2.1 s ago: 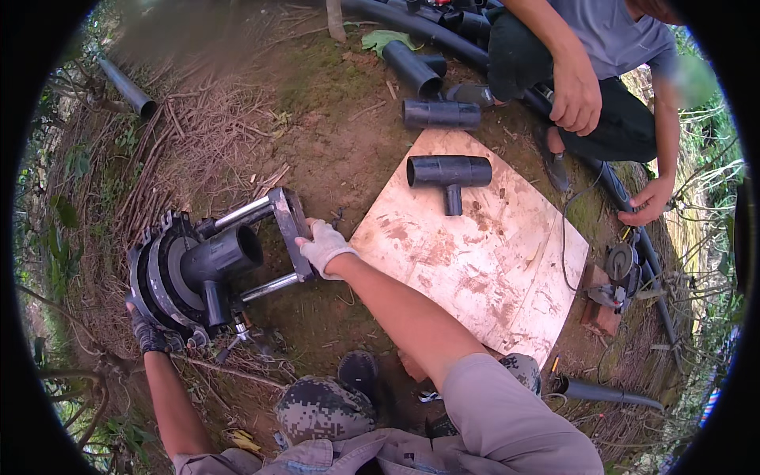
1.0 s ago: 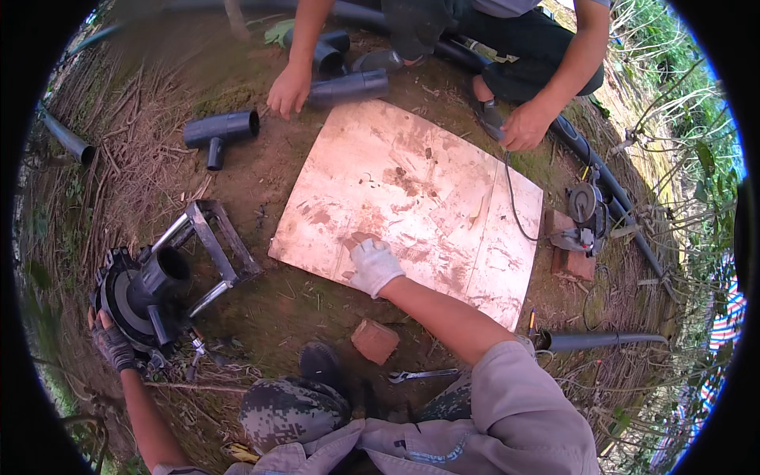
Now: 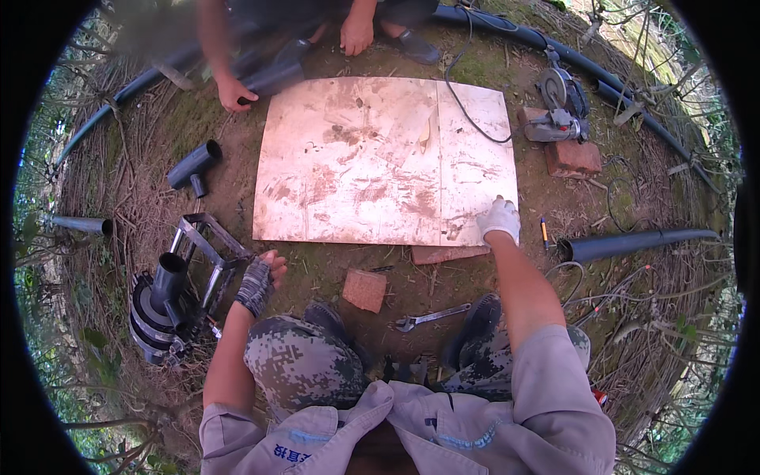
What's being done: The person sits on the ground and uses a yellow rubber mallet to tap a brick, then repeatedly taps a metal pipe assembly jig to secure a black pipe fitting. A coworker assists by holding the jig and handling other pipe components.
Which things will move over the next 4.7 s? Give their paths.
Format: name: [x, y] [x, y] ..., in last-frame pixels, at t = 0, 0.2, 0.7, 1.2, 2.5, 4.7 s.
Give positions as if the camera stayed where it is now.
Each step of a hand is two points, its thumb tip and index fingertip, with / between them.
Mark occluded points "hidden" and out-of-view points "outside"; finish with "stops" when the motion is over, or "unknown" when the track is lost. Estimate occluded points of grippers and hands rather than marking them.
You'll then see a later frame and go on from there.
plywood board: [386, 163] [387, 164] [378, 167] [397, 145] [124, 289] hidden
left hand: [270, 252]/[272, 251] [306, 243]/[306, 249] [273, 228]/[287, 232] [191, 97]/[218, 116] unknown
right hand: [483, 216]/[501, 201] [499, 223]/[515, 220] [511, 224]/[523, 227] [647, 186]/[603, 192] [493, 113]/[495, 56] [352, 232]/[363, 199]

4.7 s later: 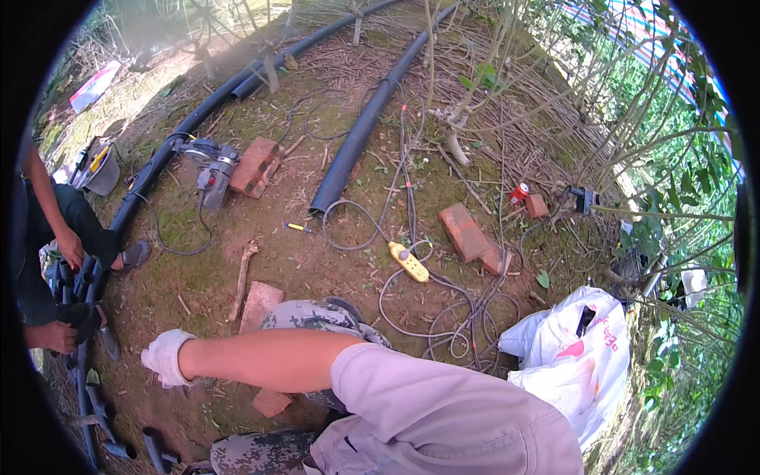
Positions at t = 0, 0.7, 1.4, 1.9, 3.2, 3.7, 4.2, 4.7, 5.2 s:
left hand: outside [209, 389]/[211, 391] [205, 394]/[212, 401] [221, 377]/[220, 374] [251, 365]/[249, 357] [261, 363]/[260, 352] [258, 362]/[254, 355] stops
right hand: [166, 386]/[159, 369] [171, 342]/[166, 325] [179, 361]/[179, 351] [184, 359]/[170, 347] [263, 380]/[258, 365] [257, 379]/[254, 358] [254, 379]/[253, 361] stops

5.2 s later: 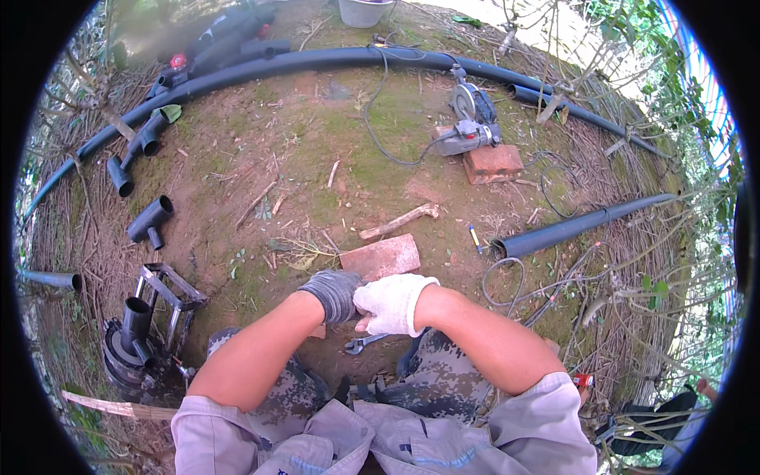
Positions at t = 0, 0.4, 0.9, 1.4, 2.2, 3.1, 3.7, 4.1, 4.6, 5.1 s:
black power cord: [375, 142] [375, 142] [375, 142] [375, 142] [375, 142] [387, 157] [450, 105] [441, 108] [413, 100] [413, 100]
left hand: [362, 315]/[357, 301] [372, 310]/[369, 298] [371, 305]/[374, 293] [369, 329]/[369, 308] [370, 338]/[367, 314] [351, 314]/[345, 294] [346, 303]/[340, 283] [352, 302]/[346, 286] [360, 311]/[353, 289] [375, 340]/[369, 316]
right hand: [363, 330]/[374, 313] [367, 328]/[378, 310] [374, 316]/[379, 300] [392, 252]/[398, 237] [455, 197]/[455, 193] [401, 179]/[404, 172] [462, 91]/[461, 90] [464, 100]/[462, 103] [487, 123]/[491, 120] [557, 202]/[560, 197]

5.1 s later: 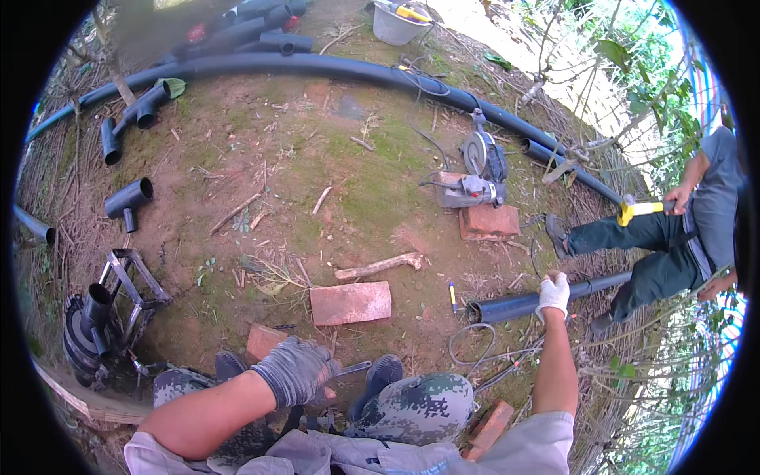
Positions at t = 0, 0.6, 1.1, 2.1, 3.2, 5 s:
yellow mallet: [641, 209] [618, 191] [448, 225] [336, 172] [329, 209] [514, 55]
left hand: [332, 398]/[329, 371] [326, 410]/[323, 381] [339, 426]/[341, 403] [334, 389]/[336, 376] [325, 371]/[331, 361] [337, 382]/[343, 357]
right hand: [547, 276]/[551, 271] [631, 219]/[633, 188] [465, 251]/[477, 238] [313, 197]/[318, 207] [318, 207]/[321, 215] [445, 73]/[432, 85]

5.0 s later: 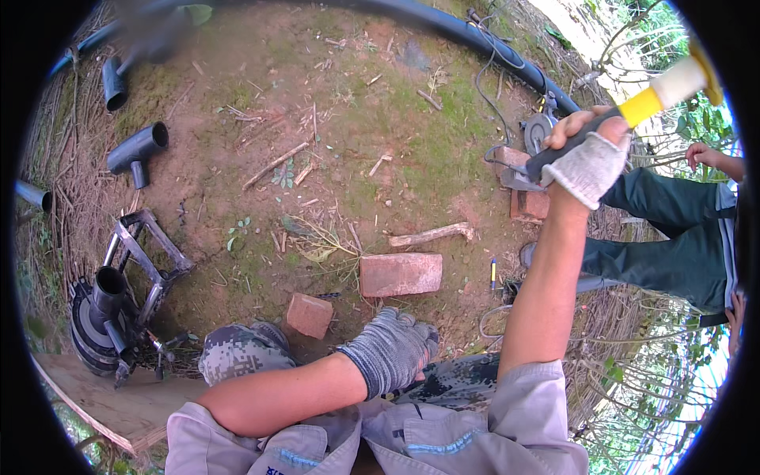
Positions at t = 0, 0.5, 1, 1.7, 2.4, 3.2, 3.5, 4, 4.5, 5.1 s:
yellow mallet: [647, 103] [472, 136] [444, 186] [462, 203] [472, 181] [418, 154] [538, 46] [389, 124] [593, 35] [658, 37]
left hand: [419, 378]/[422, 349] [414, 359]/[407, 333] [420, 376]/[421, 343] [427, 380]/[428, 346] [431, 384]/[433, 349] [421, 352]/[418, 321] [417, 344]/[410, 315] [403, 350]/[395, 321] [409, 356]/[405, 328] [401, 343]/[400, 312]
right hand: [620, 117]/[594, 111] [452, 188]/[460, 198] [428, 213]/[430, 217] [442, 233]/[444, 236] [449, 216]/[459, 218] [402, 189]/[405, 196] [499, 115]/[504, 112] [379, 162]/[378, 164] [500, 38]/[491, 45] [626, 55]/[595, 45]

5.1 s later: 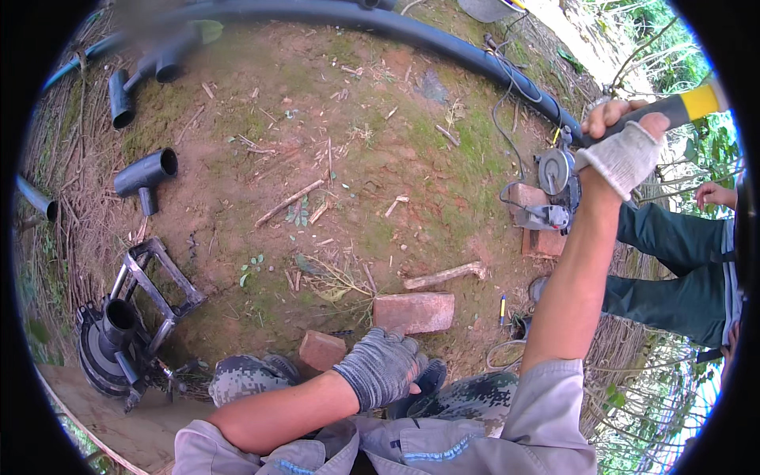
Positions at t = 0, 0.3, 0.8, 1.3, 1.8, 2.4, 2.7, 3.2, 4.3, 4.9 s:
yellow mallet: [695, 104] [426, 171] [673, 114] [566, 132] [465, 191] [556, 215] [491, 188] [433, 207] [529, 63] [439, 139]
left hand: [414, 391]/[414, 361] [421, 392]/[417, 362] [423, 404]/[422, 372] [430, 395]/[427, 365] [432, 400]/[431, 369] [434, 411]/[434, 383] [428, 398]/[422, 373] [422, 407]/[417, 383] [424, 392]/[417, 366] [422, 388]/[415, 363]
right hand: [661, 121]/[630, 105] [422, 211]/[422, 218] [588, 116]/[574, 115] [528, 189]/[525, 190] [454, 227]/[459, 232] [507, 241]/[505, 237] [476, 235]/[475, 244] [422, 238]/[430, 239] [495, 142]/[500, 142] [436, 178]/[439, 188]

